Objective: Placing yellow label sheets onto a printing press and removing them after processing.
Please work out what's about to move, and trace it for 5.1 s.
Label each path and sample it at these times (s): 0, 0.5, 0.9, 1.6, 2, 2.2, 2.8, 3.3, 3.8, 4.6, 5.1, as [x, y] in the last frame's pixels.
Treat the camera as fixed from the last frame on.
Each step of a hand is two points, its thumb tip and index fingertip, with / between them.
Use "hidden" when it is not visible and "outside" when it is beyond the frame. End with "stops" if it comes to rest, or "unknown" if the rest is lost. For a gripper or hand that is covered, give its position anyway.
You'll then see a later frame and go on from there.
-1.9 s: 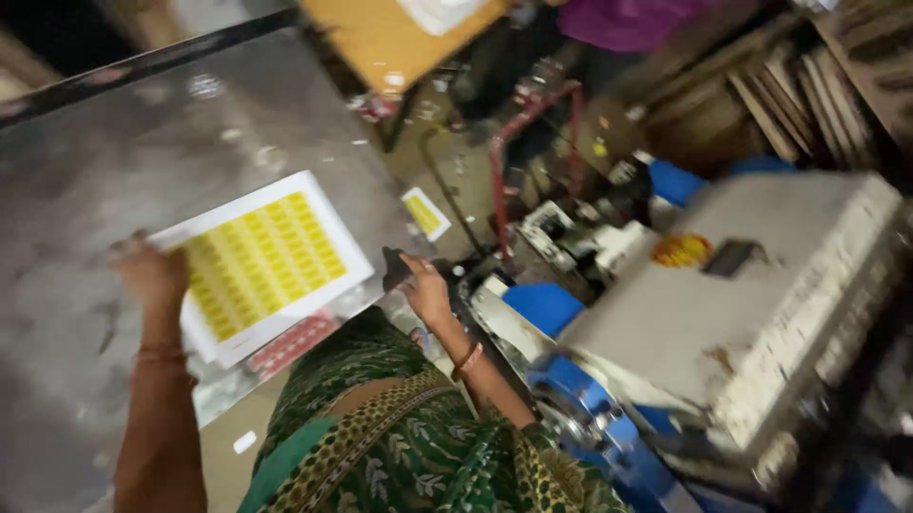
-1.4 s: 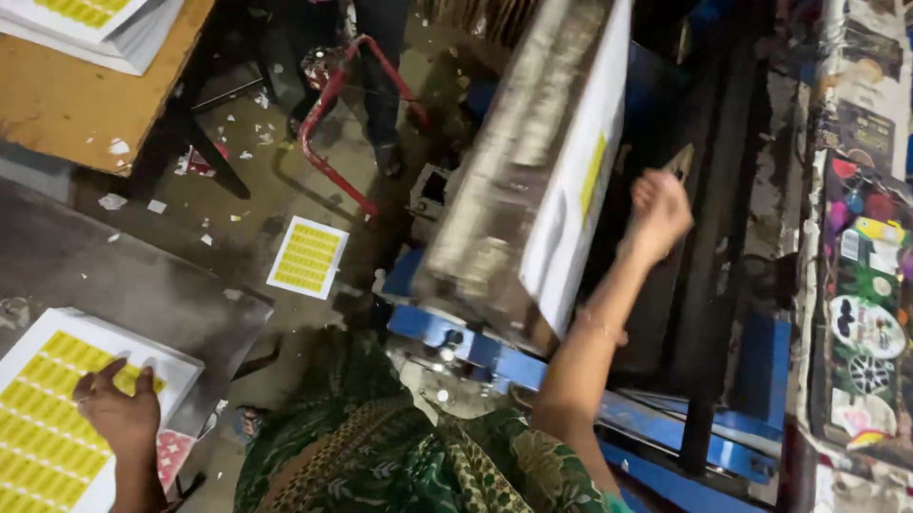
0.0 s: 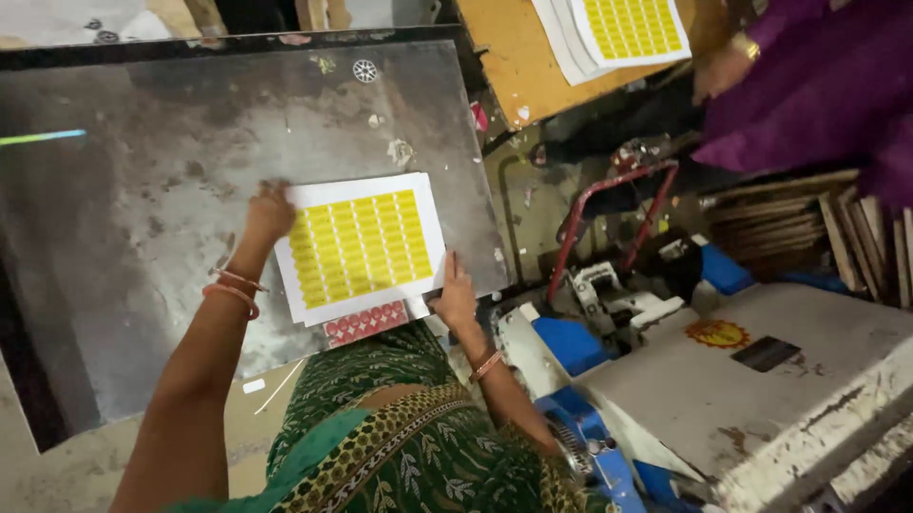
yellow label sheet: hidden hidden hidden [574, 215] [426, 213] [356, 243] [363, 241] [363, 241] [363, 241] hidden hidden
yellow label sheet: hidden hidden hidden [792, 337] [792, 337] hidden hidden hidden [756, 322] [375, 248] [354, 242]
left hand: [288, 204]/[280, 179] [341, 213]/[335, 192] [468, 279]/[469, 268] [482, 288]/[483, 266] [360, 223]/[356, 235] [294, 220]/[282, 220] [289, 205]/[284, 185] [452, 262]/[462, 236] [438, 282]/[435, 260] [292, 213]/[288, 206] [277, 201]/[281, 185]
right hand: [425, 297]/[448, 249] [463, 308]/[477, 283] [803, 489]/[774, 482] [541, 277]/[553, 258] [407, 286]/[404, 260] [397, 295]/[396, 258] [438, 292]/[455, 257] [785, 491]/[776, 483] [642, 313]/[683, 320] [403, 286]/[403, 253] [413, 290]/[440, 248]

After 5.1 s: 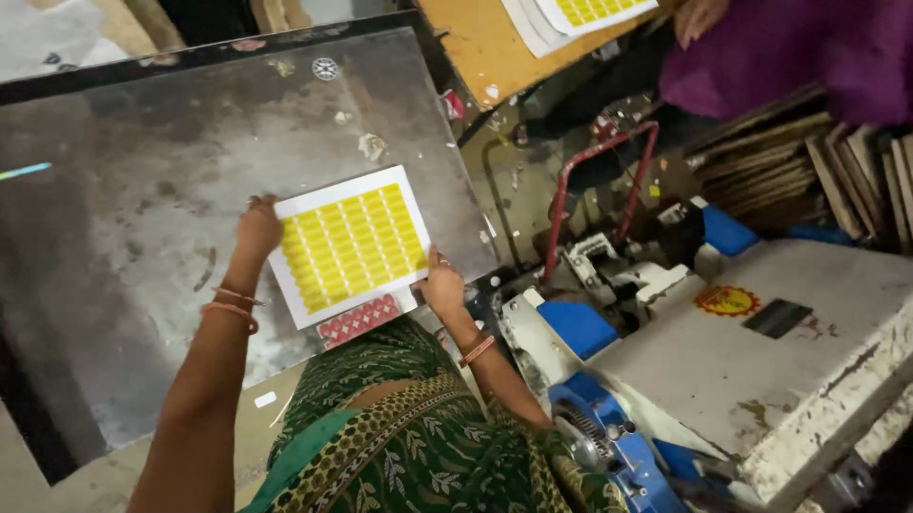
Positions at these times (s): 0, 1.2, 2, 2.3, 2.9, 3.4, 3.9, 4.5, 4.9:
yellow label sheet: [351, 245] [377, 242] hidden hidden hidden hidden hidden hidden hidden
yellow label sheet: hidden [727, 252] [348, 233] [336, 238] [358, 221] stops
yellow label sheet: hidden hidden hidden hidden hidden hidden [816, 300] [816, 300] [809, 318]
left hand: [271, 214]/[273, 199] [458, 258]/[461, 233] [282, 217]/[278, 227] [256, 214]/[235, 187] [322, 196]/[308, 173] [510, 279]/[514, 218] [552, 335]/[539, 276] [541, 300]/[562, 253] [550, 246]/[523, 283]
right hand: [415, 285]/[437, 241] [646, 271]/[684, 272] [400, 269]/[399, 235] [411, 288]/[423, 233] [382, 281]/[396, 234] [502, 241]/[508, 198] [569, 250]/[598, 220] [468, 258]/[470, 235] [499, 294]/[499, 283]

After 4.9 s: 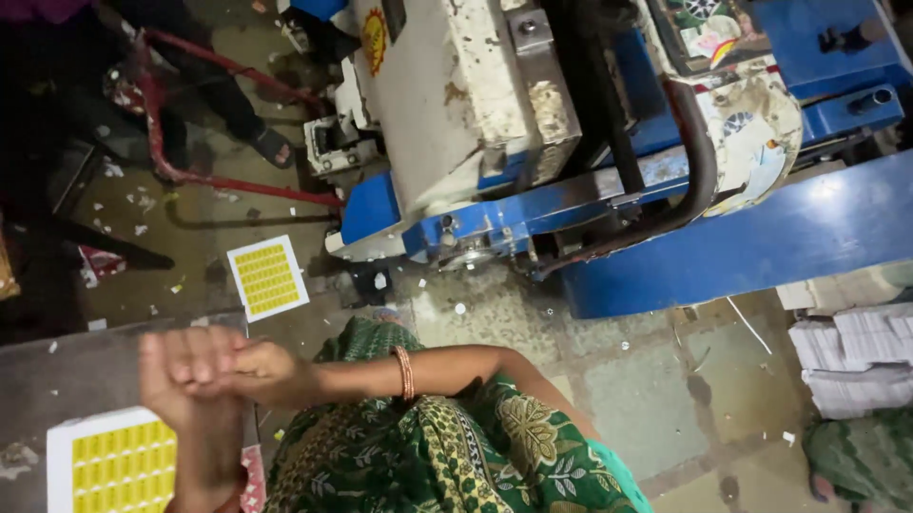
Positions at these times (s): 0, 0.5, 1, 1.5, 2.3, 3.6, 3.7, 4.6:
yellow label sheet: [314, 47] [380, 20] [420, 3] [102, 240] outside [110, 507] [110, 507] hidden
yellow label sheet: hidden hidden hidden [277, 27] hidden [386, 34] [319, 53] [191, 491]
left hand: [142, 341]/[185, 384] [180, 300]/[193, 299] [140, 410]/[145, 404] [205, 367]/[185, 362] outside [203, 377]/[184, 375] [205, 384]/[187, 380] outside
right hand: [214, 394]/[202, 389] [355, 233]/[347, 234] [432, 34]/[434, 33] [242, 280]/[213, 272] [240, 426]/[179, 403] [379, 84]/[389, 72] [319, 140]/[332, 97] [224, 466]/[164, 466]

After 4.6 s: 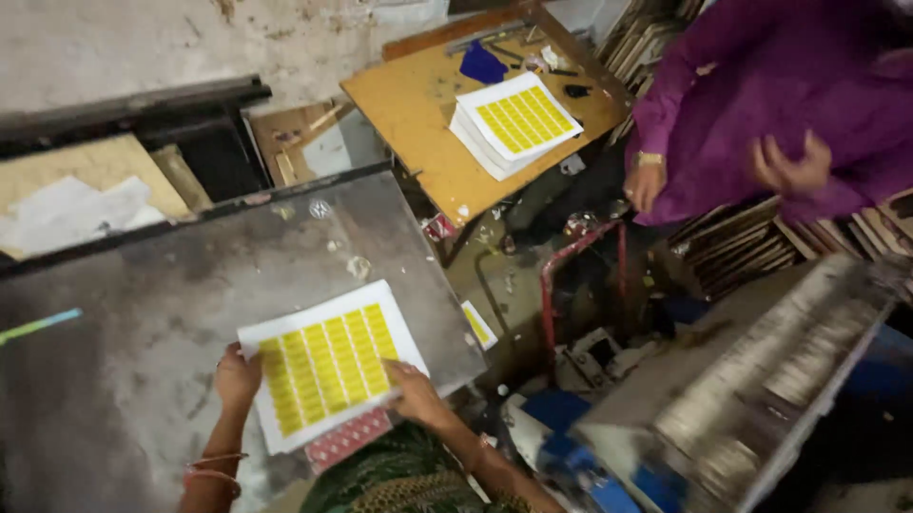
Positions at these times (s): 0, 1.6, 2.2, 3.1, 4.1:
yellow label sheet: [328, 366] [256, 348] [256, 348] hidden hidden
yellow label sheet: hidden [706, 334] [401, 303] [330, 340] [330, 340]
yellow label sheet: hidden [694, 242] [694, 242] hidden [676, 317]
left hand: [262, 348]/[247, 343] [440, 372]/[442, 356] [341, 339]/[336, 330] [281, 317]/[270, 297] [435, 355]/[435, 335]
right hand: [388, 402]/[386, 358] [626, 364]/[670, 359] [379, 382]/[377, 351] [426, 380]/[431, 349] [612, 354]/[653, 341]

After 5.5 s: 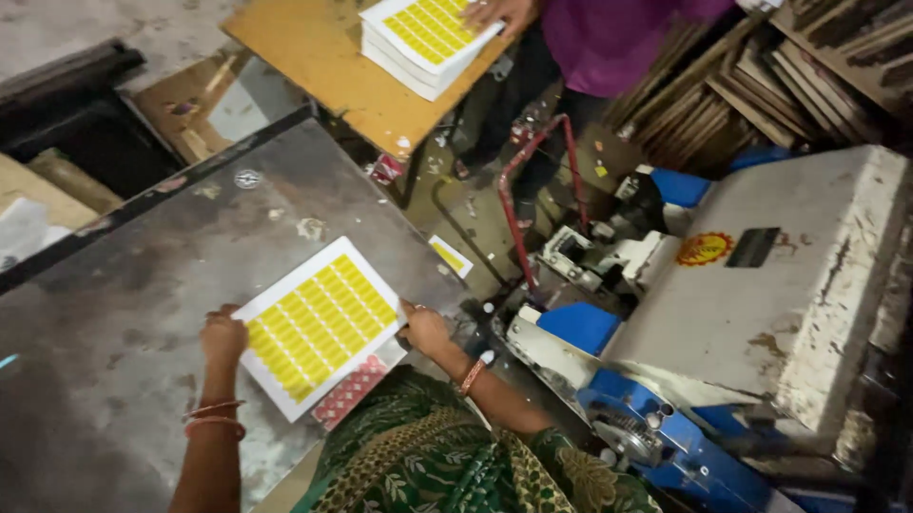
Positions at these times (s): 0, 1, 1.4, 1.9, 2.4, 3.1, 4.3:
yellow label sheet: hidden [715, 227] [486, 211] [307, 325] [317, 330] [300, 320] [300, 320]
left hand: [240, 317]/[234, 302] [424, 318]/[416, 298] [459, 317]/[441, 304] [246, 330]/[237, 331] [242, 325]/[242, 316] [418, 296]/[410, 280] [412, 280]/[414, 281]
right hand: [403, 332]/[404, 296] [635, 253]/[666, 247] [493, 274]/[490, 257] [370, 347]/[358, 315] [393, 340]/[394, 297] [834, 351]/[799, 353] [408, 322]/[398, 306]

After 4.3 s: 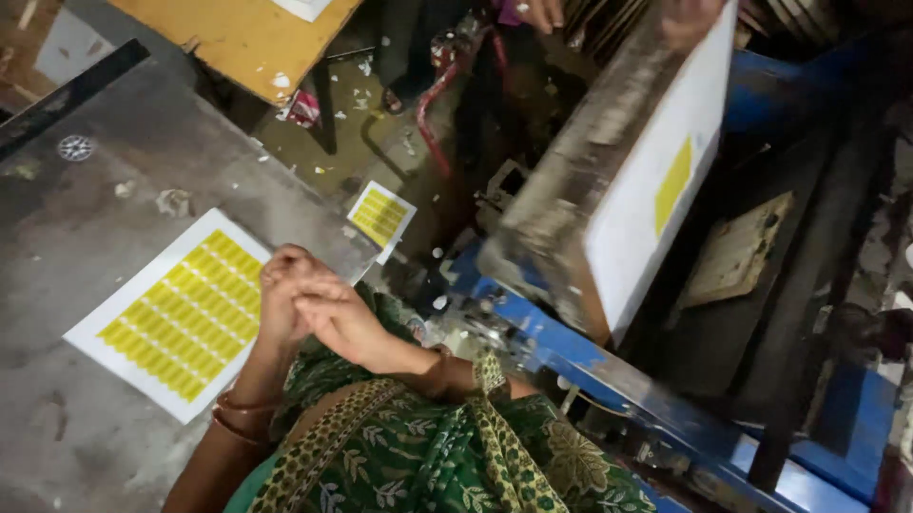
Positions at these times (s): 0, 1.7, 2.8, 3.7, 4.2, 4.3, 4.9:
yellow label sheet: [672, 187] [599, 153] [189, 319] [177, 319] [177, 319] [177, 319] hidden
yellow label sheet: hidden [566, 61] hidden hidden [562, 139] [446, 127] [210, 314]
left hand: [304, 265]/[310, 264] [349, 302]/[349, 290] [116, 319]/[61, 312] [343, 284]/[337, 261] [374, 293]/[361, 273] [377, 289]/[365, 269] [145, 330]/[146, 340]
right hand: [316, 308]/[301, 293] [534, 188]/[570, 168] [280, 331]/[262, 274] [647, 239]/[646, 239] [531, 183]/[563, 158] [454, 224]/[475, 179] [260, 318]/[243, 287]

